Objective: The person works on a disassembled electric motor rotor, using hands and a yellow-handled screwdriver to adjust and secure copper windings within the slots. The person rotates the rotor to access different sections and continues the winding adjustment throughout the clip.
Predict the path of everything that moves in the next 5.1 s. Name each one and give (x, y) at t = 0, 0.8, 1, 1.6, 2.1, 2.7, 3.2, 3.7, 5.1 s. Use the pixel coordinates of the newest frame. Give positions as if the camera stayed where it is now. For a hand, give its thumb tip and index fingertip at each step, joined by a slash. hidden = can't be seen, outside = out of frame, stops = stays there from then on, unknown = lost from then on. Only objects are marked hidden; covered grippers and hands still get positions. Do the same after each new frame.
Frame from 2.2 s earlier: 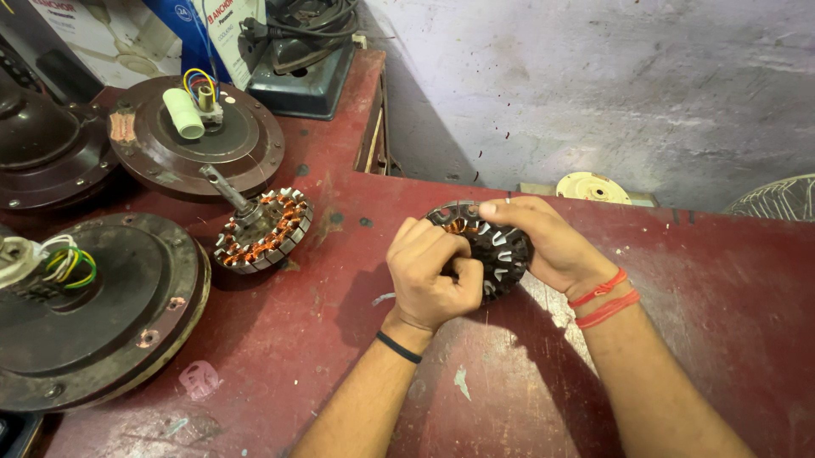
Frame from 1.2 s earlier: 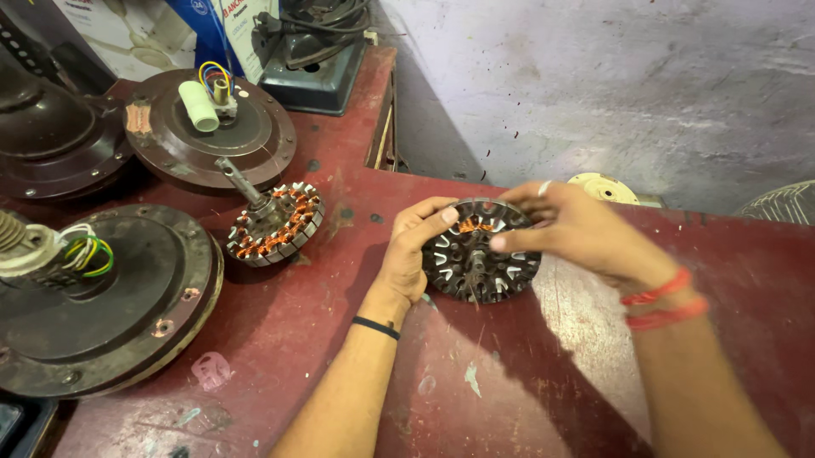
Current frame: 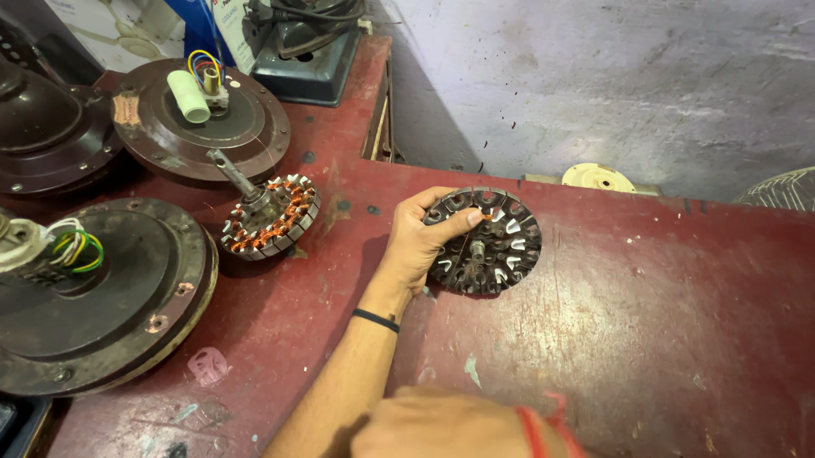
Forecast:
black slotted motor rotor with a few copper windings: (481, 244) (477, 240) (484, 240) (477, 230) (486, 240) (492, 269) (489, 270) (479, 276) (497, 271)
left hand: (477, 214)/(474, 200) (477, 211)/(475, 200) (481, 212)/(478, 202) (454, 186)/(454, 193) (446, 195)/(440, 221) (446, 255)/(424, 277) (470, 342)/(475, 340) (452, 364)/(457, 357) (471, 225)/(466, 248)
right hand: (413, 433)/(409, 418) (492, 220)/(488, 208) (495, 218)/(491, 206) (484, 207)/(484, 195) (489, 220)/(486, 207) (494, 241)/(487, 228) (497, 244)/(502, 201) (483, 276)/(481, 255) (501, 232)/(504, 193)

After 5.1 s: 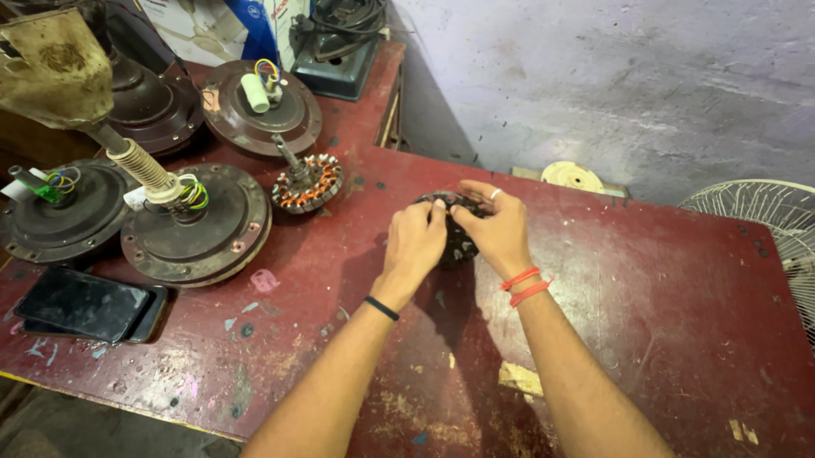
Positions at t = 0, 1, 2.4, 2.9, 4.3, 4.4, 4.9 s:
black slotted motor rotor with a few copper windings: (453, 232) (445, 224) (446, 219) (437, 222) (451, 218) stops
left hand: (438, 201)/(436, 216) (438, 224)/(437, 247) (445, 241)/(451, 251) (426, 314)/(430, 322) (444, 203)/(447, 231) (443, 205)/(447, 233) (433, 229)/(437, 257)
right hand: (457, 207)/(463, 182) (460, 186)/(451, 200) (451, 209)/(448, 202) (448, 211)/(450, 191) (456, 204)/(463, 182) (456, 207)/(461, 185) (457, 209)/(452, 200)

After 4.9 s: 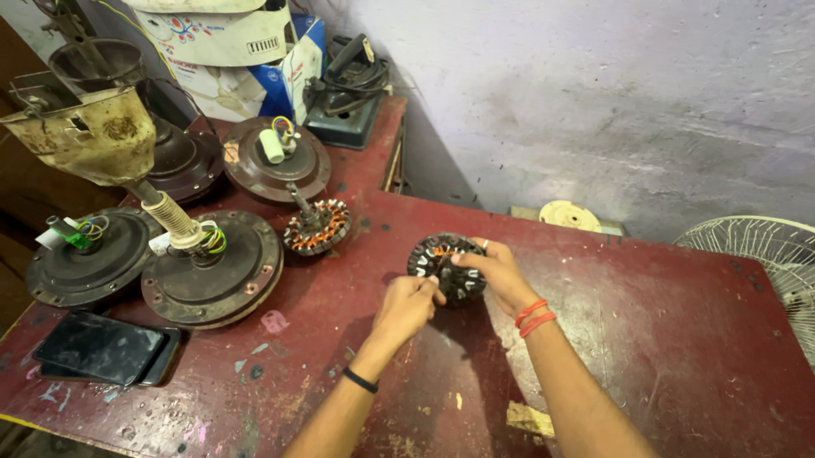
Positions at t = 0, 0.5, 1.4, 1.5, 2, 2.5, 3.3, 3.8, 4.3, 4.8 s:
black slotted motor rotor with a few copper windings: (447, 267) (446, 270) (447, 272) (446, 273) (450, 277) (452, 277) (414, 280) (425, 287) stops
left hand: (434, 278)/(439, 304) (424, 303)/(432, 313) (412, 329)/(405, 323) (414, 292)/(405, 273) (449, 258)/(445, 241) (448, 250)/(445, 242) (420, 234)/(430, 243) (442, 247)/(451, 255) stops
right hand: (457, 258)/(452, 249) (461, 256)/(456, 247) (457, 265)/(455, 253) (457, 266)/(456, 253) (461, 259)/(458, 253) (458, 259)/(458, 254) (452, 282)/(456, 269) (441, 271)/(442, 253) stops

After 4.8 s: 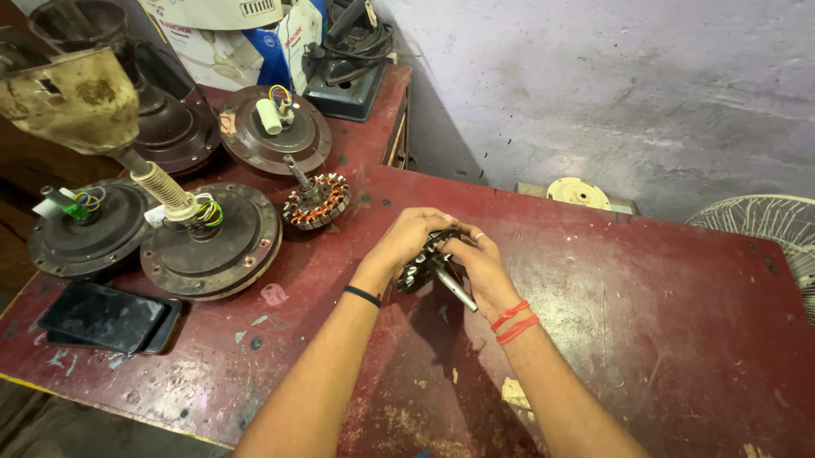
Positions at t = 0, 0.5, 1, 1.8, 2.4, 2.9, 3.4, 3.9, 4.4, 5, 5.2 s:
black slotted motor rotor with a few copper windings: (429, 258) (427, 259) (433, 254) (456, 238) stops
left hand: (445, 219)/(454, 225) (443, 216)/(456, 223) (432, 198)/(421, 210) (439, 244)/(421, 224) (437, 235)/(442, 247) (448, 212)/(448, 228) (451, 210)/(456, 232) (455, 219)/(458, 240) (452, 218)/(461, 241) (453, 239)/(459, 263) (452, 242)/(458, 267)
right hand: (445, 245)/(445, 227) (446, 239)/(445, 221) (437, 273)/(446, 249) (475, 236)/(471, 201) (453, 237)/(449, 225) (463, 226)/(481, 191) (467, 223)/(464, 192) (467, 224)/(459, 198) (466, 229)/(456, 214) (472, 218)/(468, 208) (466, 221)/(462, 216)

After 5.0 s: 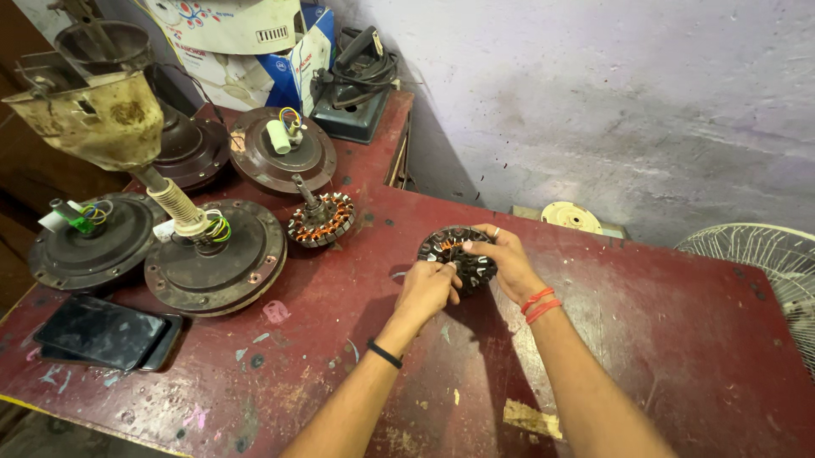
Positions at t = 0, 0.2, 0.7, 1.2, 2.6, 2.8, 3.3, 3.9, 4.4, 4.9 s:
black slotted motor rotor with a few copper windings: (458, 260) (455, 261) (450, 264) (452, 264) (375, 448) stops
wooden tool drawer: (400, 163) (400, 163) (400, 163) (400, 163) (400, 163) (400, 163) (400, 163) (361, 162) (350, 173) (360, 167)
left hand: (452, 264)/(458, 287) (451, 267)/(456, 291) (445, 285)/(451, 288) (446, 290)/(454, 298) (415, 224)/(418, 239) (415, 203)/(411, 205) (415, 186)/(402, 183) (410, 197)/(398, 190) (395, 196)/(387, 195) (402, 208)/(401, 209)
right hand: (469, 244)/(465, 234) (464, 247)/(460, 242) (462, 247)/(456, 242) (465, 247)/(459, 242) (495, 209)/(482, 216) (495, 190)/(486, 201) (502, 217)/(498, 236) (474, 236)/(474, 260) (466, 254)/(463, 276) (457, 255)/(457, 282)

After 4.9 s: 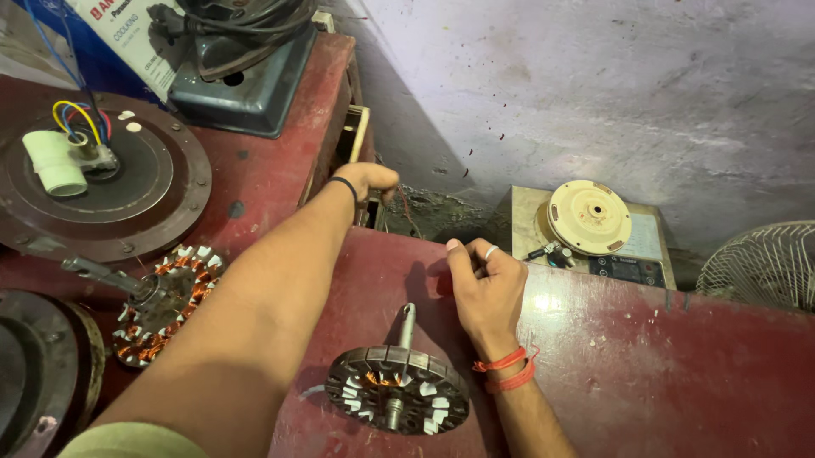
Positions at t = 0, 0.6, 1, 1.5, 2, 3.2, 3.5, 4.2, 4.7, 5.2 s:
black slotted motor rotor with a few copper windings: (397, 388) (397, 388) (397, 388) (397, 388) (397, 388) (397, 388) (440, 231) (448, 248) stops
wooden tool drawer: (354, 150) (414, 144) stops
yellow-handled screwdriver: hidden hidden hidden hidden hidden (547, 235) (504, 285) (515, 311) (503, 282) (498, 280)
left hand: (399, 196)/(398, 197) (391, 158)/(381, 166) (351, 204)/(354, 201) (359, 184)/(353, 191) (368, 157)/(360, 159) (462, 219)/(440, 171) (432, 212)/(414, 182) (448, 230)/(446, 210) stops
right hand: (455, 241)/(455, 268) (445, 249)/(449, 278) (434, 262)/(437, 290) (428, 276)/(430, 302) (432, 265)/(433, 285) (507, 206)/(496, 204) (488, 249)/(492, 230) (482, 261)/(484, 249) (476, 251)/(472, 239) (472, 253)/(467, 242)

